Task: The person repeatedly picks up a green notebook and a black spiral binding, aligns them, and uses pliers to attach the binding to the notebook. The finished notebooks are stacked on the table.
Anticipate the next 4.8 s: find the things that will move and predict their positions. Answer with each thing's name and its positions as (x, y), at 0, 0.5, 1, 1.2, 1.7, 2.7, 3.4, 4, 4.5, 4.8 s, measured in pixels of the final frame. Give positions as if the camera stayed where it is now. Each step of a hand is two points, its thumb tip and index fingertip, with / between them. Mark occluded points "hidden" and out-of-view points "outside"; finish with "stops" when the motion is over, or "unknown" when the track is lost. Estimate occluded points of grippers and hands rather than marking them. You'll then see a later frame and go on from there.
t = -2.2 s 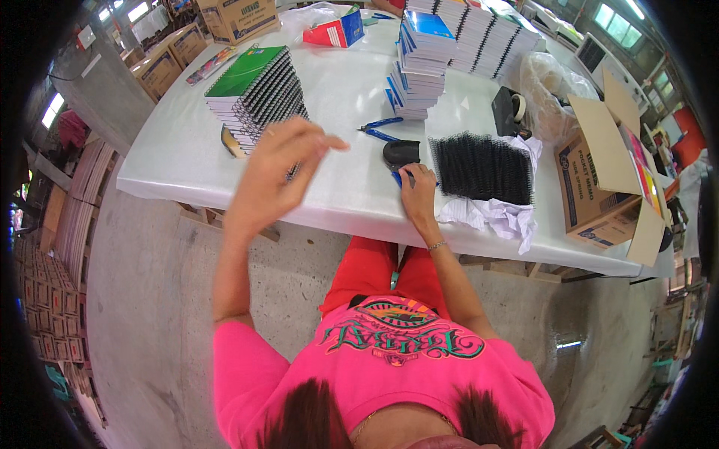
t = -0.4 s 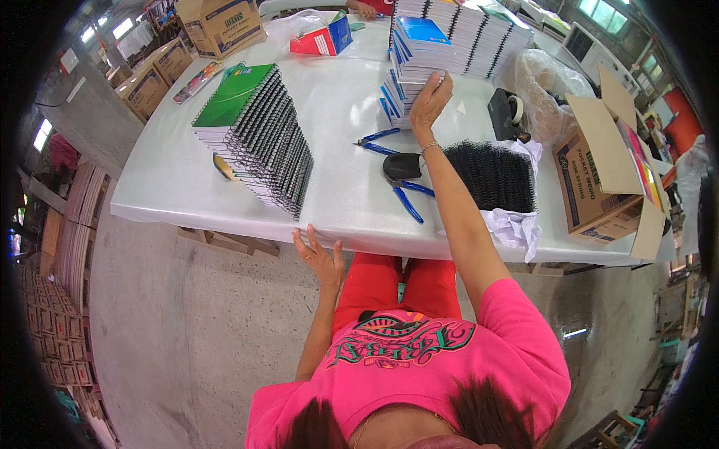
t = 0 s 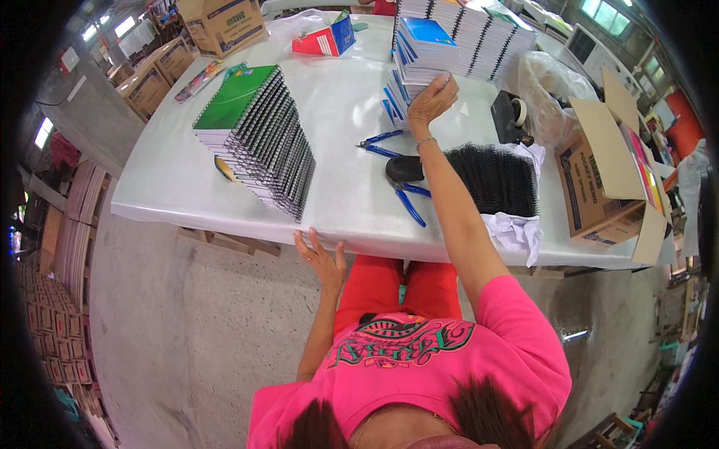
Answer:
stack of green spiral notebooks: (259, 137) (259, 137) (259, 137) (259, 137) (259, 137) (262, 138) (295, 129) (309, 125) (319, 123) (319, 123)
left hand: (341, 241)/(308, 227) (343, 240)/(309, 228) (345, 239)/(311, 228) (345, 239)/(312, 227) (291, 228)/(265, 217) (274, 206)/(261, 206) (288, 194)/(285, 182) (301, 187)/(298, 175) (301, 196)/(286, 171) (298, 194)/(290, 174)
right hand: (441, 75)/(446, 72) (444, 77)/(448, 71) (444, 74)/(447, 71) (443, 73)/(446, 70) (419, 100)/(423, 92) (312, 183)/(311, 158) (338, 185)/(350, 165) (418, 166)/(408, 149) (501, 136)/(521, 140) (503, 136)/(520, 138)

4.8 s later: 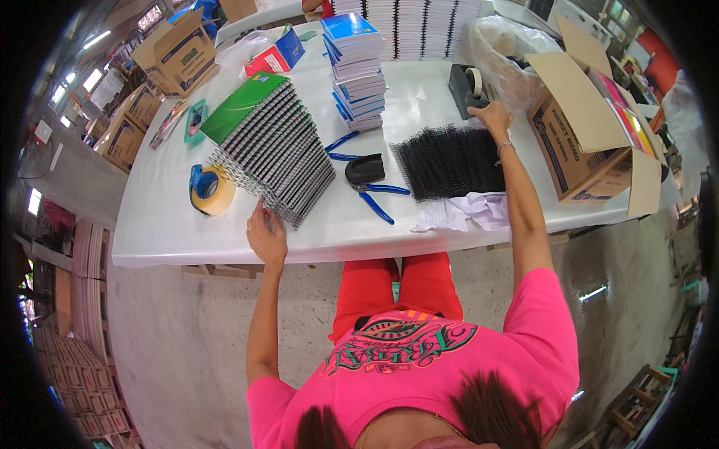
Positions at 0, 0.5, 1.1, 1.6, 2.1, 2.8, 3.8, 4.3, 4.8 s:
blue-handled cutting pliers: (374, 195) (374, 195) (374, 195) (374, 195) (374, 195) (374, 195) (392, 179) (384, 201) (383, 202)
black tape dispenser: (469, 90) (423, 81) stops
clear plastic bag of coils: (506, 58) (506, 58) (511, 56) (490, 66) (482, 73) stops
left hand: (272, 216)/(260, 199) (273, 214)/(268, 205) (273, 213)/(272, 212) (272, 214)/(271, 213) (272, 213)/(272, 212) (271, 212)/(273, 211) (270, 215)/(271, 214) (284, 226)/(284, 222) (285, 235)/(286, 225)
right hand: (467, 112)/(487, 110) (424, 97)/(443, 87) (516, 78)/(517, 71) (477, 88)/(472, 72) (471, 98)/(468, 83) (379, 181)/(385, 163) (381, 185)/(385, 166) (391, 197)/(373, 199) (391, 199)/(372, 199)

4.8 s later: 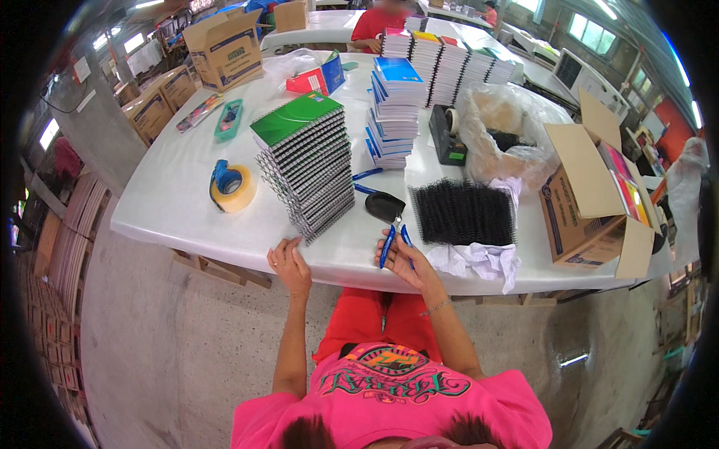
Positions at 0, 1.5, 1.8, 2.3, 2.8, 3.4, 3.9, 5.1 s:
blue-handled cutting pliers: (394, 238) (385, 221) (387, 228) (414, 233) (401, 188) (375, 167) (380, 161) (459, 146)
blue-handled pliers: (366, 180) (366, 180) (366, 180) (366, 180) (366, 180) (366, 180) (374, 180) (426, 181)
left hand: (294, 249)/(297, 240) (293, 233)/(290, 224) (301, 229)/(292, 210) (301, 221)/(294, 212) (304, 219)/(296, 210) (305, 222)/(296, 212) (302, 221)/(295, 210) (312, 219)/(302, 209)
right hand: (402, 236)/(384, 233) (379, 234)/(375, 214) (379, 241)/(381, 221) (406, 243)/(404, 230) (388, 195)/(399, 180) (368, 190)/(376, 173) (384, 180)/(385, 163) (443, 152)/(449, 147)

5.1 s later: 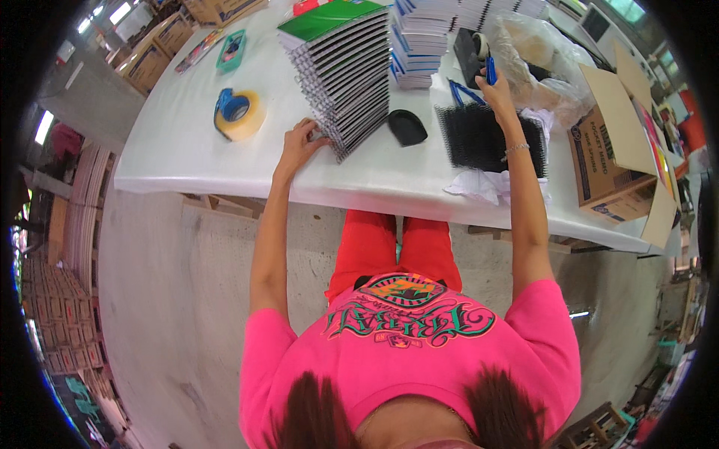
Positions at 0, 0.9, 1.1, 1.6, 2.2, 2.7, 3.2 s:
blue-handled cutting pliers: (490, 71) (437, 149) (440, 123) (394, 65) (372, 59) (360, 55) (353, 57)
left hand: (330, 141)/(319, 130) (347, 164)/(335, 154) (322, 144)/(313, 131) (290, 66)/(285, 48) (302, 54)/(297, 44) (304, 52)/(299, 47) (306, 51)/(304, 48)
right hand: (473, 75)/(479, 71) (440, 154)/(422, 151) (437, 133)/(428, 125) (384, 89)/(400, 52) (366, 77)/(379, 41) (356, 72)/(368, 37) (349, 69)/(367, 53)

